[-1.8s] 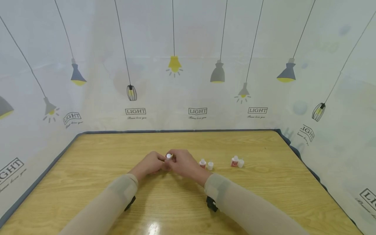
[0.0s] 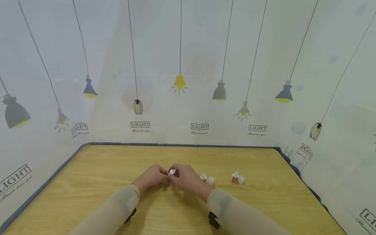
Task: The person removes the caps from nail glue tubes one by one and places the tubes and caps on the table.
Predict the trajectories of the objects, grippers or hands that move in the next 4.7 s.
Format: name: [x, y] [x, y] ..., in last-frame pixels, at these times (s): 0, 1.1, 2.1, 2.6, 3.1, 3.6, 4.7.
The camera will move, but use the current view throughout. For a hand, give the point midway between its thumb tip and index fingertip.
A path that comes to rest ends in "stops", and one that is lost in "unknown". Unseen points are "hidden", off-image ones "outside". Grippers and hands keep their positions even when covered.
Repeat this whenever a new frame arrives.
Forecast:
white glue cap with brush: [172, 172] [172, 172] [173, 174] [172, 173] [173, 167] [173, 162] [176, 162]
right hand: [170, 171] [170, 172] [170, 173] [169, 172] [171, 167] [172, 163] [175, 162]

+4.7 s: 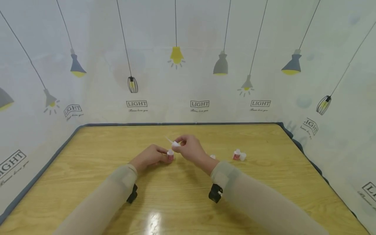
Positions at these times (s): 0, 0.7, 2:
white glue cap with brush: [176, 144] [177, 155] [176, 157]
right hand: [174, 144] [177, 154] [178, 151]

